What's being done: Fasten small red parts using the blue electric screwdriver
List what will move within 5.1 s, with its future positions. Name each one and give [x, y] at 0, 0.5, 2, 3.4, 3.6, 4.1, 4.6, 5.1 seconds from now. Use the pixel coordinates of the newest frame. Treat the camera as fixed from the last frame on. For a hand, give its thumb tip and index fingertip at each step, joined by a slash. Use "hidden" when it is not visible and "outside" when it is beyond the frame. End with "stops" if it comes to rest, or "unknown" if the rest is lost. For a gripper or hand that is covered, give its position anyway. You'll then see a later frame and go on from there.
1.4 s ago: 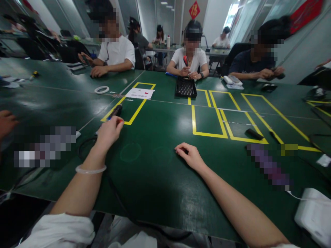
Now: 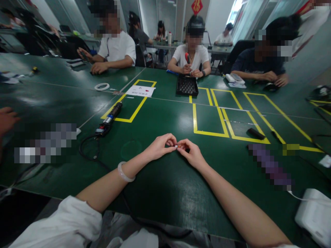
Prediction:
blue and black electric screwdriver: [110, 118] [110, 118] [110, 118] [112, 118] [112, 118] [147, 123] [174, 129] [177, 131]

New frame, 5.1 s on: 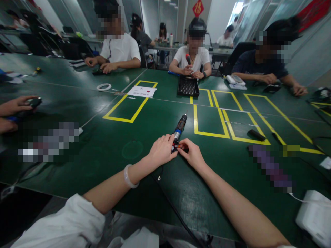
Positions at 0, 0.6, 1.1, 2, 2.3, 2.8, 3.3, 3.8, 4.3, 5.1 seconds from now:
blue and black electric screwdriver: [178, 132] [178, 131] [151, 125] [111, 118] stops
small red part: [177, 147] [176, 146] [143, 139] [107, 124] [160, 132] [176, 147] [177, 146] stops
left hand: [176, 150]/[175, 137] [177, 148]/[176, 133] [147, 141]/[145, 128] [114, 127]/[110, 125] [160, 133]/[161, 133] [180, 147]/[178, 146] stops

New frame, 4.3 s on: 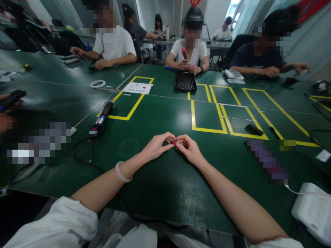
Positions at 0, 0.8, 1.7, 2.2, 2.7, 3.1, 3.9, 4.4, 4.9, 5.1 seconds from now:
blue and black electric screwdriver: [102, 118] [102, 118] [102, 118] [102, 118] [123, 119] [137, 119] [175, 129] [171, 127] [127, 121] [111, 119]
small red part: [174, 143] [175, 142] [175, 143] [174, 143] [172, 144] [173, 144] [173, 144] [165, 142] [124, 134] [108, 132]
left hand: [175, 146]/[176, 141] [175, 145]/[175, 143] [175, 145]/[175, 143] [139, 125]/[135, 113] unknown
right hand: [176, 144]/[176, 142] [176, 145]/[177, 142] [175, 146]/[177, 142] [175, 146]/[176, 143] [174, 146]/[174, 144] [175, 146]/[175, 143] [177, 148]/[175, 145] [176, 150]/[171, 141] [176, 148]/[172, 147] [175, 148]/[172, 147]

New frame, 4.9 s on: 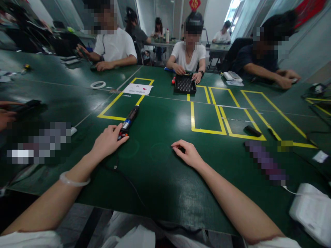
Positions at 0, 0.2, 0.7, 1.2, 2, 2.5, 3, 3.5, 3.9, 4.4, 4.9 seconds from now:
blue and black electric screwdriver: [128, 122] [112, 120] [110, 116] [110, 120] [110, 120] [110, 120] [109, 120] [131, 120] [167, 127] [174, 131] [175, 130]
small red part: [124, 135] [108, 132] [118, 122] [172, 147] [175, 143] [173, 145] [172, 145] [173, 145] [175, 143] [172, 145] [171, 145]
left hand: [128, 136]/[122, 125] [115, 133]/[107, 123] [125, 125]/[122, 125] [177, 141]/[180, 137] [175, 146]/[175, 142] [139, 130]/[135, 119] [113, 135]/[108, 126] [135, 135]/[130, 123] [164, 145]/[165, 130] [170, 150]/[173, 134] [173, 147]/[172, 133]
right hand: [175, 149]/[172, 148] [175, 149]/[171, 148] [175, 148]/[171, 148] [175, 147]/[173, 144] [175, 146]/[177, 142] [175, 147]/[176, 143] [174, 147]/[175, 144] [174, 147]/[175, 144] [177, 146]/[177, 142] [175, 148]/[174, 147] [176, 147]/[173, 147]

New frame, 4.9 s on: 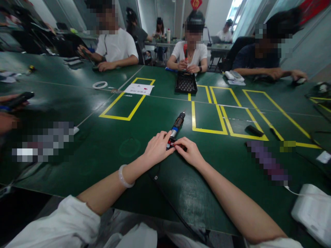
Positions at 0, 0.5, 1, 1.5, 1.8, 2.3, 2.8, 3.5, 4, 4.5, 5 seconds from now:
blue and black electric screwdriver: [175, 130] [162, 128] [118, 121] [108, 119] [107, 122] stops
small red part: [171, 144] [155, 141] [112, 134] [103, 131] [136, 128] [170, 148] [175, 143] stops
left hand: [174, 147]/[172, 132] [158, 144]/[157, 130] [119, 134]/[112, 124] [109, 133]/[102, 132] [135, 129]/[135, 128] [176, 141]/[179, 137] [175, 145]/[175, 144] stops

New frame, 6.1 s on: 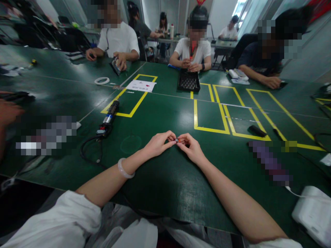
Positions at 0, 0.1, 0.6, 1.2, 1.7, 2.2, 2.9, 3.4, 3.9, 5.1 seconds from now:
blue and black electric screwdriver: [109, 118] [109, 118] [109, 118] [110, 117] [143, 120] [173, 125] [176, 125] [172, 125] [131, 118] [116, 116]
small red part: [176, 141] [177, 140] [176, 142] [175, 142] [174, 143] [178, 140] [175, 141] [167, 138] [127, 130] [175, 141]
left hand: [176, 142]/[177, 140] [176, 143]/[177, 141] [153, 131]/[153, 126] [115, 132]/[107, 123] [145, 137]/[140, 124] [173, 143]/[171, 129] [176, 144]/[174, 130] [170, 141]/[168, 127] [132, 131]/[127, 121] [179, 138]/[183, 134]

